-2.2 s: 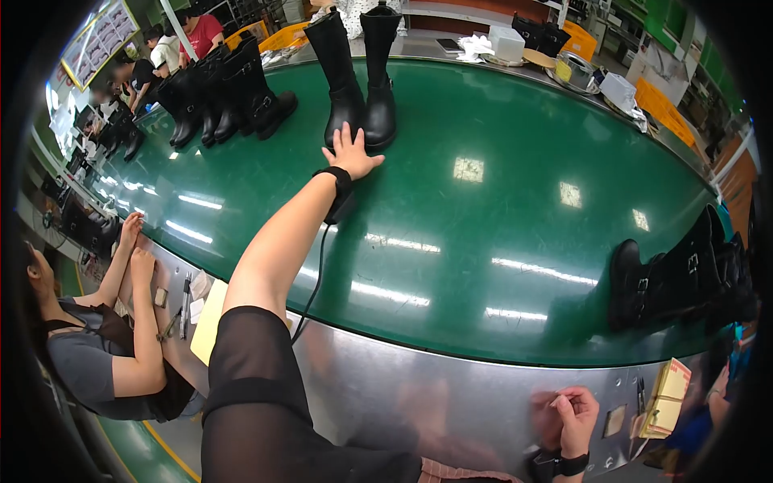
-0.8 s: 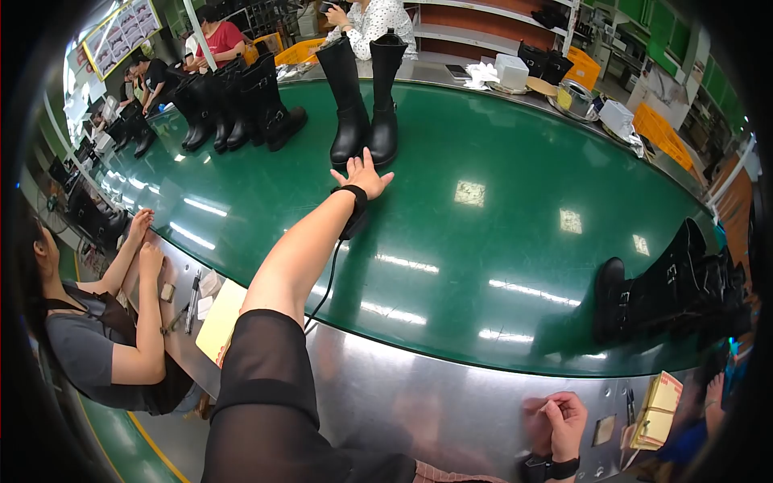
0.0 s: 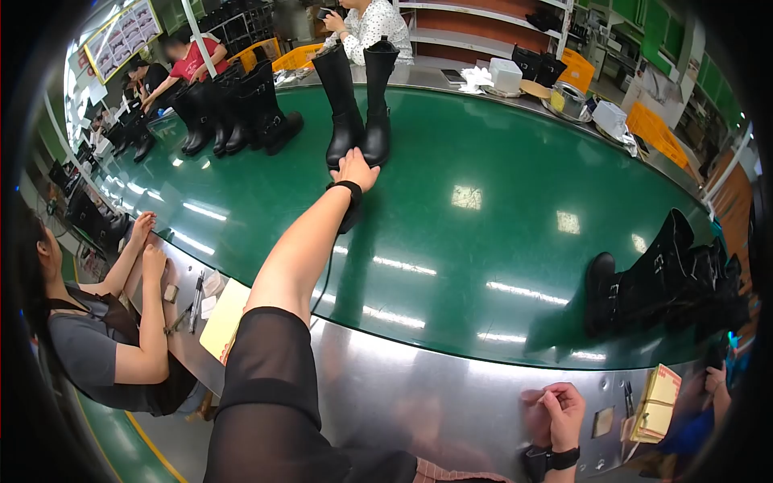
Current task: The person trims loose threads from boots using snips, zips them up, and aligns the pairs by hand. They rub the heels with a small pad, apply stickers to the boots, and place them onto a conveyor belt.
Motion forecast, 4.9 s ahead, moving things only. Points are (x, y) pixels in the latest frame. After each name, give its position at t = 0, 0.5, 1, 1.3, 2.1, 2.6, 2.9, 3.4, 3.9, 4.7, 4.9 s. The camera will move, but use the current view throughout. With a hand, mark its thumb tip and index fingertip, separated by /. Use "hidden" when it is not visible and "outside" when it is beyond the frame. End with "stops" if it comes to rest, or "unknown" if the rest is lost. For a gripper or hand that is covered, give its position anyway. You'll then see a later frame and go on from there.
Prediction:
tall black buckled boot: (378, 103) (375, 97) (372, 118) stops
tall black quilted boot: (640, 280) (640, 280) (640, 280) (640, 280) (636, 342) outside (484, 468) outside outside (430, 374) (421, 371)
tall black quilted boot: hidden hidden (685, 295) (685, 295) (686, 346) (604, 402) (647, 420) (636, 423) stops
left hand: (378, 172)/(355, 151) (381, 152)/(359, 133) (522, 231)/(497, 228) (677, 327)/(711, 281) (712, 329)/(708, 311) outside outside outside outside (440, 462)/(444, 434) (442, 457)/(446, 433)
right hand: (547, 393)/(546, 391) (549, 394)/(550, 391) (546, 393)/(543, 389) (542, 395)/(538, 391) (604, 403)/(623, 390) (555, 457)/(603, 420) (613, 449)/(622, 445) outside (531, 466)/(524, 468) (469, 443)/(468, 440) (462, 436)/(463, 441)

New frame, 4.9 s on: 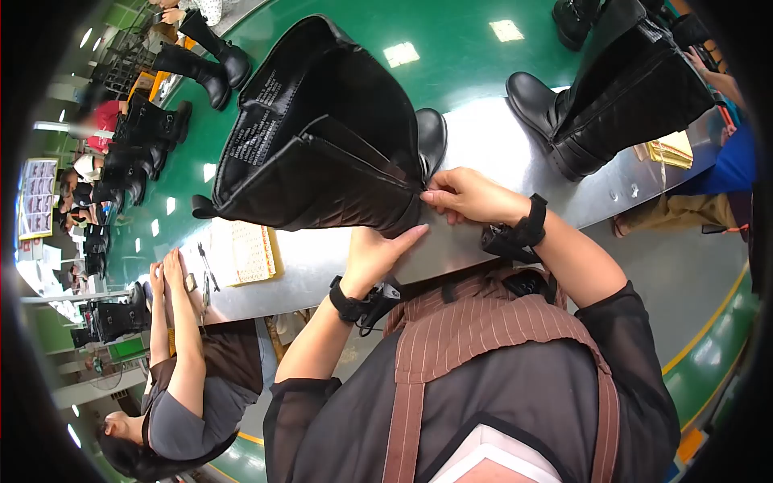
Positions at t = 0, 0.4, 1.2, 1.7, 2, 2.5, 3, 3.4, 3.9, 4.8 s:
tall black quilted boot: (332, 151) (350, 147) (310, 151) (321, 141) stops
tall black quilted boot: (610, 103) (610, 103) (610, 103) (623, 85) (609, 96) (592, 91) (589, 95) (605, 82) (547, 97) (546, 116)
left hand: (421, 230)/(410, 204) (414, 220)/(406, 203) (395, 199)/(382, 180) (385, 229)/(369, 241) (508, 164)/(503, 158) (561, 173)/(554, 173) (563, 168)/(565, 198) (667, 104)/(666, 185) (414, 254)/(387, 269) (605, 23)/(583, 17)
right hand: (426, 197)/(437, 206) (414, 186)/(434, 213) (653, 118)/(679, 85) (668, 117)/(700, 94) (687, 103)/(719, 126) (608, 166)/(615, 109) (571, 179)/(569, 154) (565, 182)/(566, 150) (543, 199)/(532, 142) (529, 197)/(525, 144)

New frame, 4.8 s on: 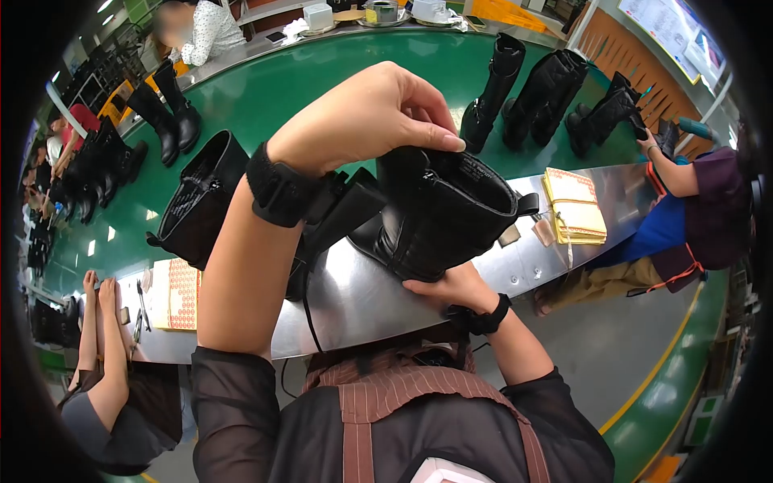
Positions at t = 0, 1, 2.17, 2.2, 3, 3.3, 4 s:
tall black quilted boot: (217, 205) (217, 205) (245, 207) (236, 206) (230, 183) (255, 220) (322, 245)
tall black quilted boot: (435, 217) (446, 197) (423, 185) (426, 187) (407, 150) (415, 192) (407, 243)
left hand: (455, 146)/(444, 141) (314, 276)/(313, 279) (301, 260)/(296, 240) (299, 251)/(296, 234) (278, 209)/(296, 188) (305, 216)/(299, 194) (282, 197)/(311, 186)
right hand: (411, 287)/(413, 242) (411, 280)/(410, 247) (367, 262)/(374, 234) (365, 256)/(372, 231) (378, 201)/(353, 187) (360, 220)/(366, 174) (375, 182)/(352, 184)

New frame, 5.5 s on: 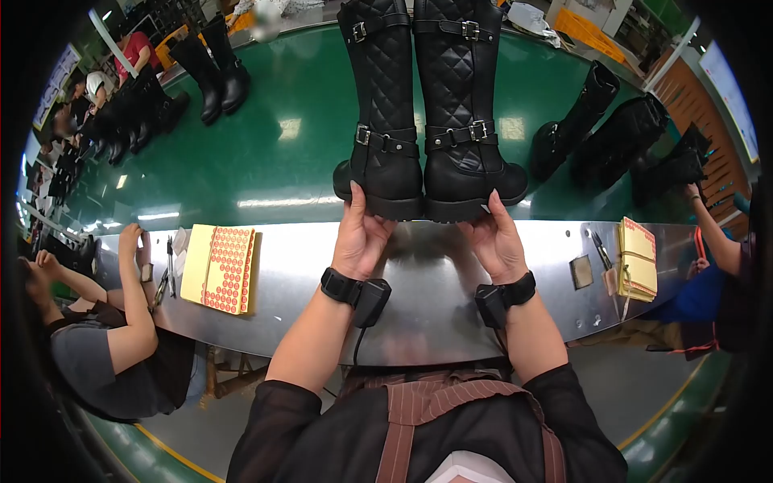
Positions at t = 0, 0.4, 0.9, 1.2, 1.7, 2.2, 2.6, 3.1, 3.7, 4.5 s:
tall black quilted boot: (384, 109) (385, 110) (384, 103) (420, 137) (524, 305) (562, 306) (572, 292) (593, 214) (546, 171) (537, 225)
tall black quilted boot: (461, 106) (462, 106) (469, 98) (518, 135) (523, 387) (566, 380) (579, 359) (600, 279) (560, 237) (448, 211)
left hand: (349, 185)/(374, 174) (353, 188)/(370, 176) (352, 186)/(371, 169) (328, 186)/(388, 161) (425, 237)/(456, 250) (433, 245)/(449, 234) (433, 250)/(450, 219) (434, 242)/(452, 224) (448, 249)/(457, 223) (424, 238)/(432, 213)
right hand: (495, 191)/(475, 185) (495, 191)/(477, 184) (496, 199)/(481, 181) (449, 238)/(479, 177) (494, 298)/(464, 271) (539, 287)/(518, 256) (546, 289)/(525, 244) (561, 272)/(574, 238) (529, 242)/(548, 212) (524, 305)/(535, 276)

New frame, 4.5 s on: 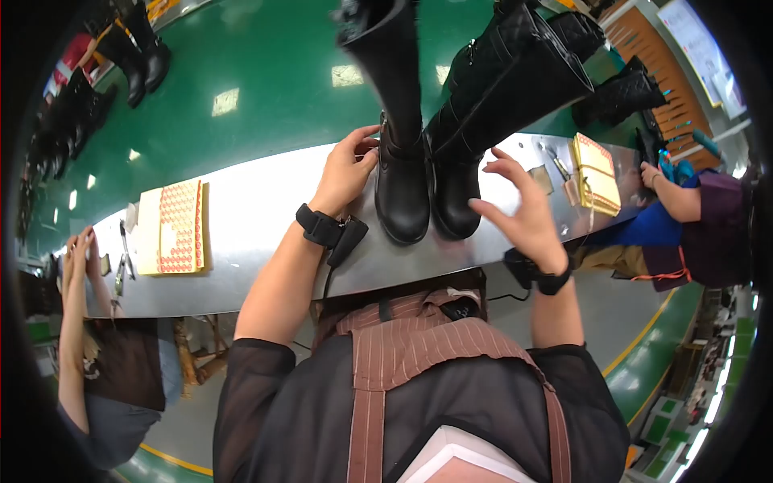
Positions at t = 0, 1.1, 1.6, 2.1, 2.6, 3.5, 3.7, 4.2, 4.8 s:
tall black quilted boot: (489, 115) (489, 115) (489, 115) (489, 115) (465, 101) outside outside outside outside
tall black quilted boot: (396, 115) (397, 104) (397, 104) (397, 104) (412, 40) outside outside outside outside

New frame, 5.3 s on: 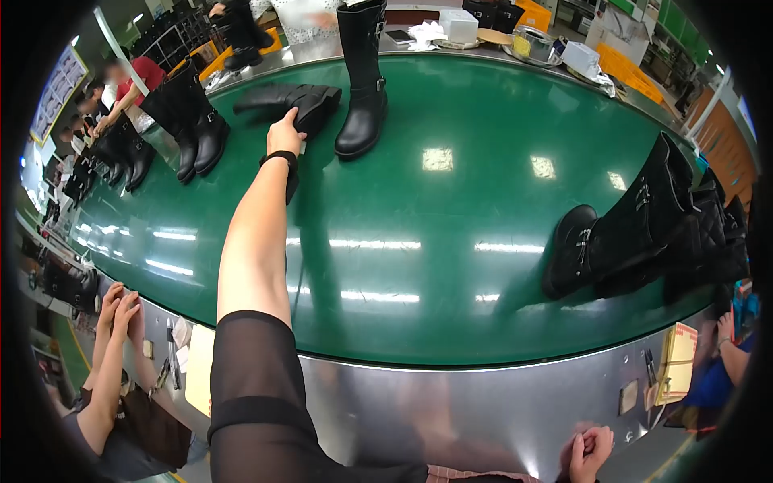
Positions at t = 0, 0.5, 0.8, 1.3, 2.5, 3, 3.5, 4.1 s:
tall black quilted boot: (290, 105) (313, 70) (307, 62) (297, 74) stops
pair of tall black boots: (634, 229) (634, 229) (634, 229) (634, 229) (597, 281) (315, 244) outside outside
left hand: (299, 133)/(296, 107) (322, 161)/(325, 125) (340, 165)/(334, 147) (605, 376)/(619, 330) (638, 190)/(618, 155) (276, 200)/(236, 188) (715, 322)/(690, 288) (723, 276)/(749, 226)
right hand: (579, 436)/(584, 440) (580, 438)/(584, 442) (583, 441)/(587, 443) (583, 443)/(589, 448) (583, 445)/(589, 449) (584, 443)/(589, 448) (587, 447)/(591, 449) (588, 449)/(592, 451)

